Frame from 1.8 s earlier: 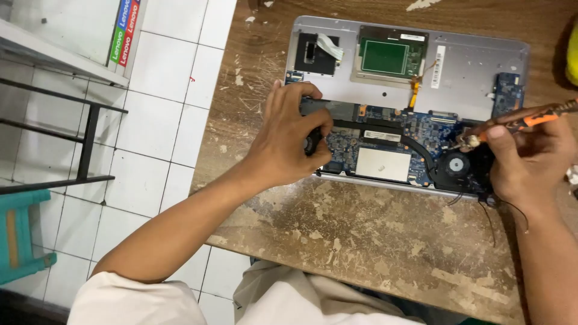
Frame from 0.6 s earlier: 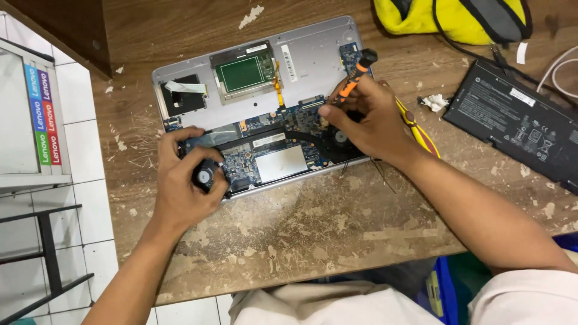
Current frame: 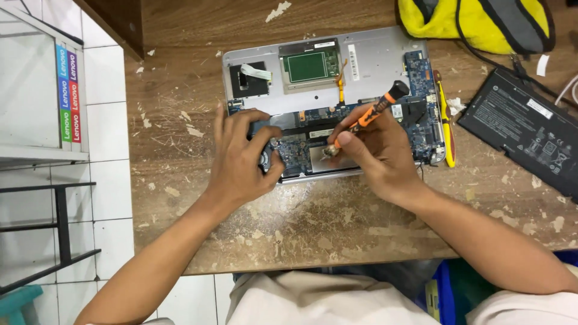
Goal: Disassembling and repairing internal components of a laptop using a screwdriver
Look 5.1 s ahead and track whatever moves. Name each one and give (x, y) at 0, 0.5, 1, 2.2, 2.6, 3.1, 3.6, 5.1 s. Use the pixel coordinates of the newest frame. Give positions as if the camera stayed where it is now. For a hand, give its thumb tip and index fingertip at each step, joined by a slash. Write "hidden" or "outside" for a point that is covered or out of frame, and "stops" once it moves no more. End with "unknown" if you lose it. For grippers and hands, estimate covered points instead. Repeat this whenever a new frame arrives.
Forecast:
orange and black screwdriver: (366, 119) (341, 144) (287, 115) (258, 114) (247, 124) (254, 118) (262, 123) (258, 122)
left hand: (275, 154)/(279, 139) (230, 127)/(253, 132) (215, 127)/(236, 131) (264, 118)/(266, 105) (227, 135)/(247, 106) (262, 138)/(243, 115) (268, 140)/(262, 112) (272, 141)/(260, 109)
right hand: (342, 136)/(340, 126) (312, 157)/(318, 144) (273, 131)/(277, 107) (268, 134)/(269, 130) (259, 144)/(257, 140) (261, 135)/(269, 128) (262, 133)/(261, 131) (264, 139)/(256, 132)

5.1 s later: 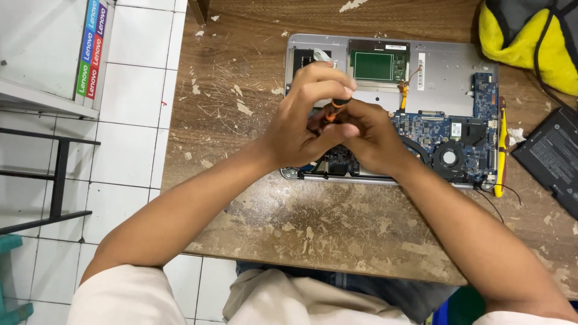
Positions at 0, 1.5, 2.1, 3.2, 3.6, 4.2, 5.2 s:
left hand: (353, 132)/(347, 96) (328, 107)/(345, 88) (338, 105)/(349, 90) (345, 127)/(341, 91) (348, 130)/(337, 92) (326, 108)/(337, 93) (333, 115)/(343, 94)
right hand: (335, 129)/(319, 122) (327, 126)/(316, 115) (333, 123)/(315, 105) (327, 125)/(321, 113) (327, 123)/(326, 117) (331, 123)/(320, 123) (331, 125)/(313, 104)

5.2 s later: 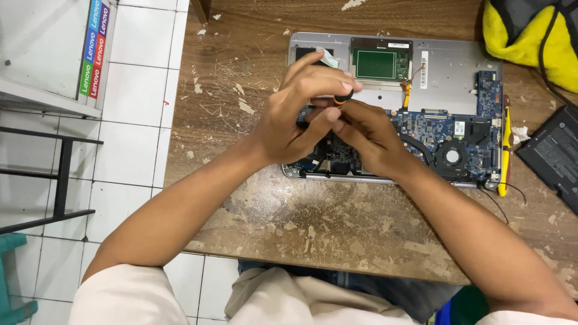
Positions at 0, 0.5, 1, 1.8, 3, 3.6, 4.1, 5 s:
orange and black screwdriver: (340, 101) (339, 98) (342, 104) (341, 102) (379, 71) (372, 79) (367, 83) (352, 99)
left hand: (337, 112)/(347, 92) (334, 104)/(343, 90) (348, 112)/(347, 97) (341, 105)/(353, 92) (338, 126)/(328, 128) (342, 119)/(324, 122) (345, 130)/(322, 119) (320, 101)/(307, 113)
right hand: (335, 122)/(316, 101) (336, 121)/(326, 114) (325, 129)/(318, 108) (338, 119)/(324, 116) (370, 87)/(367, 77) (355, 96)/(361, 83) (351, 100)/(360, 86) (338, 124)/(346, 101)

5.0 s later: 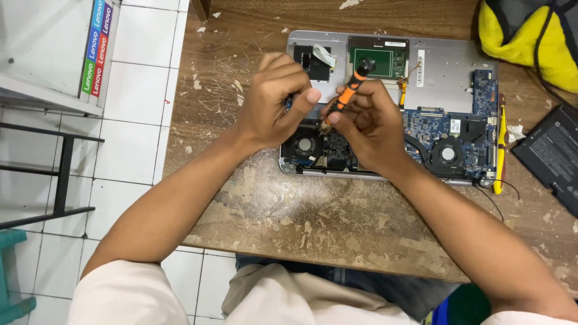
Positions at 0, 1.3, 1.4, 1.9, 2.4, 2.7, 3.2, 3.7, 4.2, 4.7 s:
orange and black screwdriver: (347, 94) (307, 122) (305, 124) (303, 129) (301, 134) (298, 135) (293, 139) (298, 140) (302, 132) (296, 129)
left hand: (315, 95)/(303, 108) (301, 129)/(290, 136) (302, 135)/(290, 142) (306, 139)/(298, 148) (295, 142)/(297, 147) (309, 149)/(304, 138) (306, 155)/(295, 143) (305, 154)/(302, 144) (301, 143)/(302, 136) (302, 136)/(300, 127)
right hand: (333, 118)/(341, 96) (293, 149)/(301, 142) (299, 150)/(304, 146) (294, 147)/(297, 144) (293, 156)/(275, 139) (283, 157)/(275, 137) (291, 161)/(274, 140) (294, 159)/(273, 144) (291, 163)/(276, 136) (292, 161)/(275, 139)

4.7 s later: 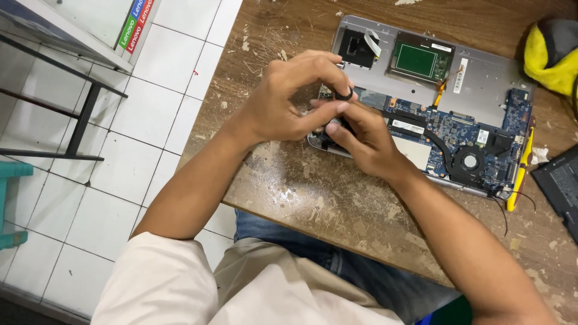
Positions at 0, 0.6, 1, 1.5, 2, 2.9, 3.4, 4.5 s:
orange and black screwdriver: (340, 97) (328, 98) (329, 95) (339, 93) (337, 93) (330, 93) (341, 87) (373, 88)
left hand: (346, 103)/(347, 92) (350, 105)/(332, 94) (326, 97)/(333, 92) (337, 97)/(344, 89) (333, 95)/(343, 90) (348, 106)/(343, 81) (352, 102)/(351, 59) (345, 128)/(324, 129)
right hand: (327, 128)/(314, 106) (316, 133)/(314, 112) (320, 126)/(312, 107) (327, 120)/(320, 117) (322, 124)/(313, 108) (324, 121)/(322, 121) (330, 121)/(324, 102) (347, 100)/(357, 91)

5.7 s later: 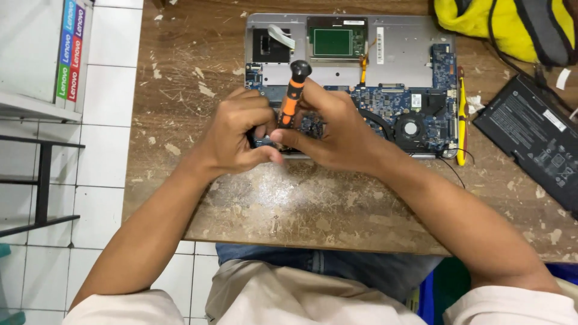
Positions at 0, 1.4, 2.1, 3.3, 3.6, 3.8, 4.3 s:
orange and black screwdriver: (291, 102) (379, 66) (372, 77) (327, 100) (311, 108) (308, 112) (309, 114)
left hand: (281, 163)/(264, 141) (287, 156)/(290, 131) (280, 147)/(278, 144) (273, 148)/(272, 145) (264, 140)/(261, 150) (264, 138)/(256, 153) (246, 127)/(258, 147)
right hand: (275, 130)/(281, 115) (373, 87)/(370, 40) (371, 87)/(376, 63) (323, 113)/(327, 83) (306, 117)/(313, 95) (304, 117)/(312, 98) (303, 124)/(314, 100)

